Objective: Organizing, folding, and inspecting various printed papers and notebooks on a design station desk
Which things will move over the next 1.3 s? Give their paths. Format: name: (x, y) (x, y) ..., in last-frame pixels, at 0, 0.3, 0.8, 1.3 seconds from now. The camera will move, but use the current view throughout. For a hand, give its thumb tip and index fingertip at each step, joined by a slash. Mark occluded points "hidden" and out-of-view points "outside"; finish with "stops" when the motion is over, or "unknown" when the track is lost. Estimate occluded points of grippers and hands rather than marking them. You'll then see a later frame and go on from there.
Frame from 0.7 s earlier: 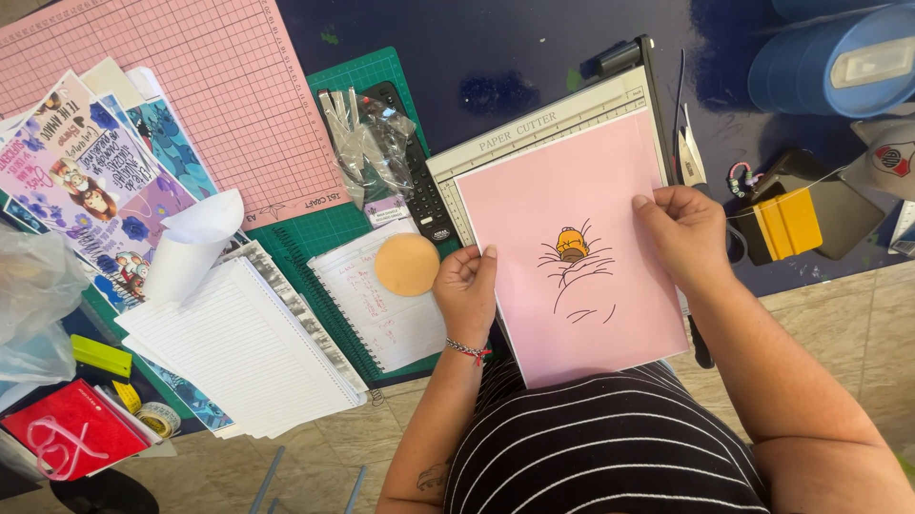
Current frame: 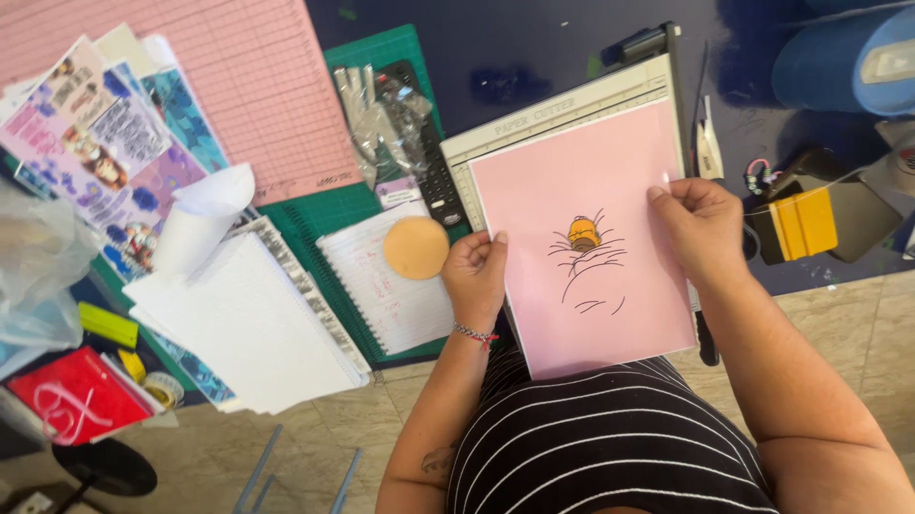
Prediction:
pink sheet with cartoon print: (583, 238) (596, 242) (601, 242) (604, 239)
left hand: (500, 236)/(493, 236) (504, 233)/(496, 233) (500, 229)/(501, 233) (504, 236)/(492, 213)
right hand: (656, 192)/(657, 195) (660, 183)/(669, 189) (666, 182)/(676, 188) (670, 182)/(678, 185)

